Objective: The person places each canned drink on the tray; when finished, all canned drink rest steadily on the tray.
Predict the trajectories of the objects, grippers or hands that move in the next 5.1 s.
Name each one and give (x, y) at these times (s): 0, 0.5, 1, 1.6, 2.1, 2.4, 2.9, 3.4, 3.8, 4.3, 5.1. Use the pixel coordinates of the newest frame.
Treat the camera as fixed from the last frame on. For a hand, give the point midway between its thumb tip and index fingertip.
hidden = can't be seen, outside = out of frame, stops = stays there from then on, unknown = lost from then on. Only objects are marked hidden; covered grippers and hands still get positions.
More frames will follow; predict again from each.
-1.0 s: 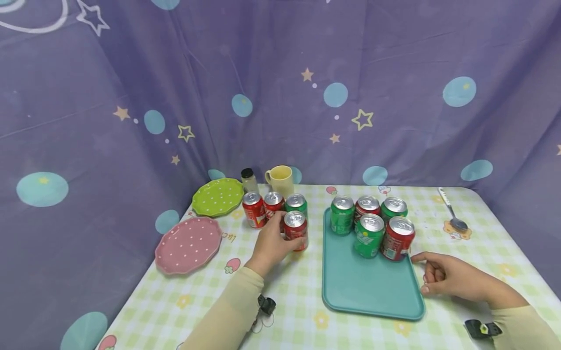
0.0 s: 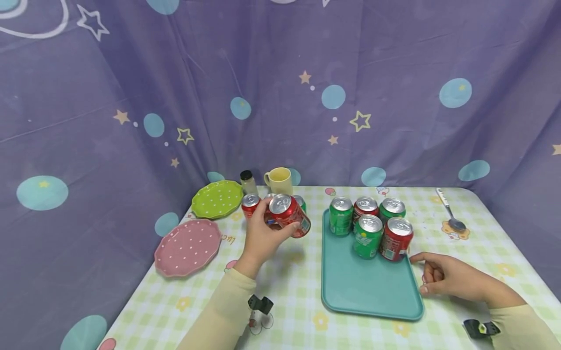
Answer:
red cola can: (288, 216) (315, 217) (335, 228) (342, 236) stops
red soda can with orange label: (250, 206) (250, 206) (250, 206) (250, 206) (250, 206) (250, 206) (250, 206) (253, 213) (248, 210) (234, 193) (299, 207)
left hand: (284, 212) (309, 212) (329, 223) (335, 230) (330, 223) (273, 192) (246, 203) (248, 208) (242, 206) (229, 189) (296, 203)

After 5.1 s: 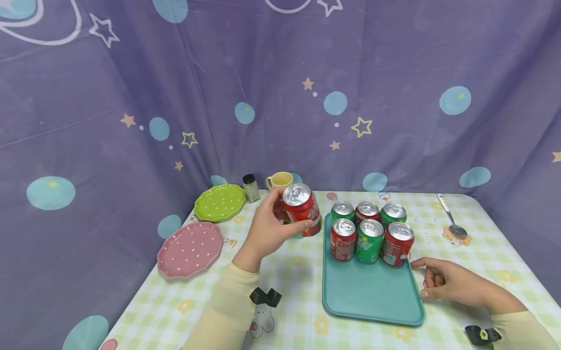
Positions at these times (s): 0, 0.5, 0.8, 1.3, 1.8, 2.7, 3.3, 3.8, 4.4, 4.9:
red soda can with orange label: (302, 209) (355, 243) (378, 255) (400, 267) (405, 268) stops
left hand: (298, 206) (352, 241) (374, 251) (395, 261) (398, 262) (387, 250) (265, 191) (263, 207) (270, 213) (264, 210)

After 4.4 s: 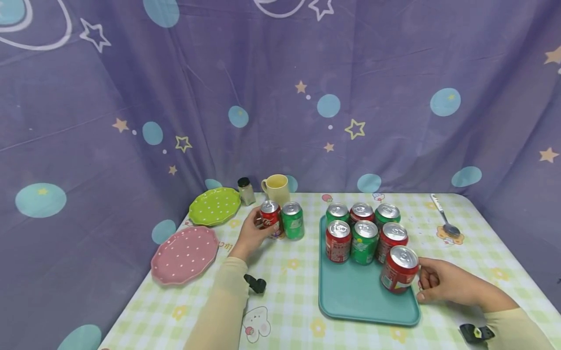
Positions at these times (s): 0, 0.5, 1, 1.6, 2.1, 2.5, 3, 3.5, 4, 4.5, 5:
red soda can with blue and white logo: (272, 220) (264, 217) (252, 197) (281, 202) (328, 231) (357, 255) (368, 264) stops
left hand: (266, 216) (259, 213) (245, 197) (274, 202) (324, 231) (353, 254) (364, 262) (364, 264) (363, 262) (362, 261) (349, 242)

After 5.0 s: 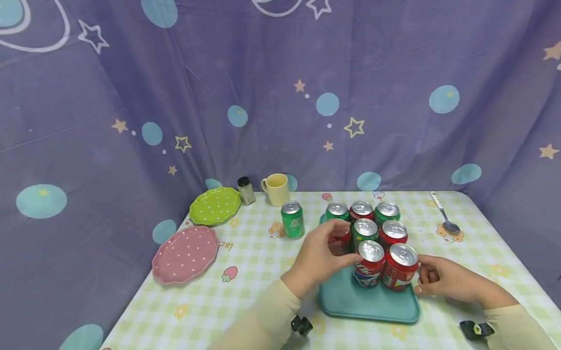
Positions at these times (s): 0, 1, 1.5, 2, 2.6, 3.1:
green soda can: (293, 220) (292, 220) (292, 220) (295, 219) (325, 254) (338, 264)
left hand: (349, 240) (286, 214) (285, 216) (289, 217) (319, 250) (332, 260)

